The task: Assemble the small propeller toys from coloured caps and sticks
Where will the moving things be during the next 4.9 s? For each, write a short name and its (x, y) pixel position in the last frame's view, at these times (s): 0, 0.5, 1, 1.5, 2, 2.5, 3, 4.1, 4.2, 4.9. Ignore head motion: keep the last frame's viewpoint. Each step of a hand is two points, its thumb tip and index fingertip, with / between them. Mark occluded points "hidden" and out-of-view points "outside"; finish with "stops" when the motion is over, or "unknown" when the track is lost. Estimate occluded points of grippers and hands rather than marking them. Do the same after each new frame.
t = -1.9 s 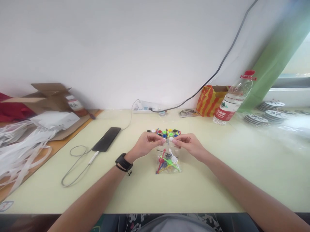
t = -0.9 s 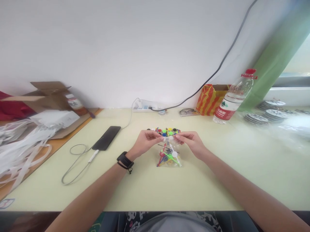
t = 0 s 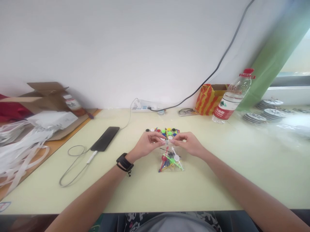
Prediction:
clear plastic bag of propeller toys: (170, 159) (170, 157) (170, 151) (168, 149) (171, 158) (168, 155) (168, 151) (170, 154) (171, 157) (170, 157)
left hand: (167, 144)/(166, 140) (165, 144)/(165, 141) (162, 140)/(162, 138) (162, 139)/(163, 135) (166, 146)/(167, 142) (165, 143)/(165, 144) (162, 140)/(163, 140) (165, 142)/(166, 143) (166, 144)/(166, 145) (167, 145)/(164, 148)
right hand: (171, 141)/(173, 145) (174, 142)/(177, 143) (177, 137)/(176, 137) (177, 138)/(175, 134) (170, 145)/(169, 149) (174, 144)/(174, 147) (175, 139)/(172, 140) (172, 143)/(169, 141) (170, 146)/(168, 147) (173, 145)/(185, 147)

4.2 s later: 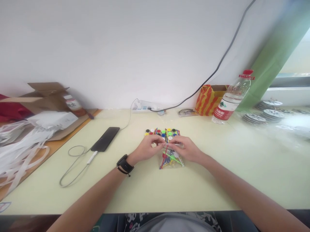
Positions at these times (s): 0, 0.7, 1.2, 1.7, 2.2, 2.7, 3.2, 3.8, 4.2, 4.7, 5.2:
clear plastic bag of propeller toys: (171, 157) (170, 157) (170, 160) (169, 159) (170, 162) (202, 148) (210, 127) (214, 126) (219, 128) stops
left hand: (166, 144)/(166, 146) (167, 145)/(165, 148) (167, 148)/(163, 150) (168, 149)/(167, 146) (168, 150)/(166, 151) (164, 141)/(160, 146) (173, 154)/(168, 156) (171, 153)/(166, 156) (170, 152)/(171, 151) (171, 150)/(173, 145) (170, 149)/(173, 141)
right hand: (170, 146)/(168, 148) (173, 145)/(185, 147) (174, 148)/(182, 150) (172, 149)/(175, 152) (176, 152)/(180, 155) (207, 142)/(204, 143) (213, 131)/(212, 134) (210, 133)/(208, 130) (188, 137)/(186, 135) (178, 141)/(174, 136) (178, 142)/(176, 140)

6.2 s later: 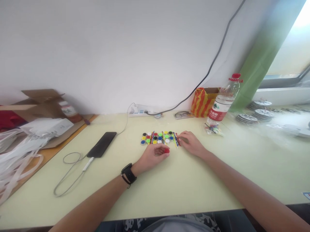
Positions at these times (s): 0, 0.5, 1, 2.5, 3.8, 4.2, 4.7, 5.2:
red round cap: (167, 151) (167, 149) (167, 149) (166, 144) (164, 140) (164, 142) (162, 129) (160, 133)
red propeller stick: (177, 139) (180, 136) (168, 149) (167, 147) (166, 143) (165, 143) (163, 131) (162, 134)
left hand: (170, 155)/(170, 152) (170, 156)/(169, 149) (172, 158)/(172, 149) (166, 148)/(165, 145) (165, 146)/(164, 143) (164, 145)/(164, 143) (162, 130)/(163, 129) (162, 134)/(163, 133)
right hand: (181, 140)/(176, 139) (184, 136)/(183, 137) (173, 149)/(168, 150) (176, 147)/(170, 144) (177, 143)/(178, 146) (173, 152)/(167, 144) (174, 130)/(170, 127) (171, 136)/(174, 121)

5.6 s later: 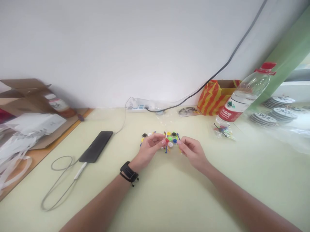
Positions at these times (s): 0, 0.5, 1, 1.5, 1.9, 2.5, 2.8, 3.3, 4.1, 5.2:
red round cap: (166, 141) (167, 143) (165, 140) (169, 143) (167, 143) (170, 146) (171, 145) (195, 126) (199, 131) (199, 132)
red propeller stick: (167, 141) (169, 144) (167, 140) (170, 143) (168, 143) (170, 146) (171, 145) (195, 124) (198, 130) (200, 131)
left hand: (165, 142)/(166, 139) (167, 144)/(168, 141) (164, 141)/(165, 139) (167, 144)/(169, 141) (166, 144)/(167, 140) (169, 146)/(170, 143) (169, 147)/(171, 145) (166, 140)/(167, 143) (169, 151)/(173, 145) (170, 147)/(169, 143)
right hand: (178, 141)/(183, 151) (173, 148)/(171, 146) (176, 142)/(171, 143) (172, 148)/(169, 141) (174, 148)/(177, 128) (171, 149)/(171, 153) (172, 150)/(174, 150) (196, 129)/(194, 133) (199, 133)/(200, 135) (182, 146)/(184, 148)

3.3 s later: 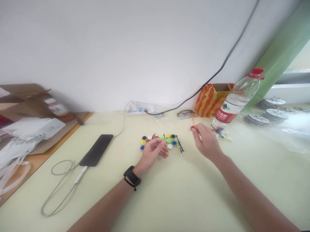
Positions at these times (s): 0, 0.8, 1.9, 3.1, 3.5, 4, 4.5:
red round cap: (193, 128) (198, 133) stops
red propeller stick: (193, 126) (197, 132) stops
white propeller stick: hidden hidden (180, 147) (166, 150) (169, 148) (172, 149) (172, 152)
left hand: (166, 142)/(167, 145) (169, 153)/(173, 147) (170, 149)/(169, 145) (173, 151)/(173, 147) (172, 152)/(170, 147) (174, 154)/(170, 152) (173, 151)/(173, 151)
right hand: (194, 131)/(193, 134) (197, 134)/(198, 137) (181, 148)/(183, 150) (174, 149)/(172, 148) (175, 148)/(173, 145) (174, 149)/(173, 145) (175, 146)/(173, 143)

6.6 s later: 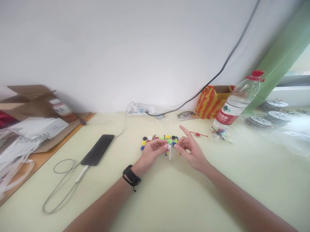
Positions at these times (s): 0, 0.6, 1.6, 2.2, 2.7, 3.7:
right hand: (176, 146)/(179, 128) (174, 148)/(175, 152) (178, 145)/(180, 155) (174, 150)/(174, 133) (176, 143)/(186, 131) (172, 148)/(170, 145)

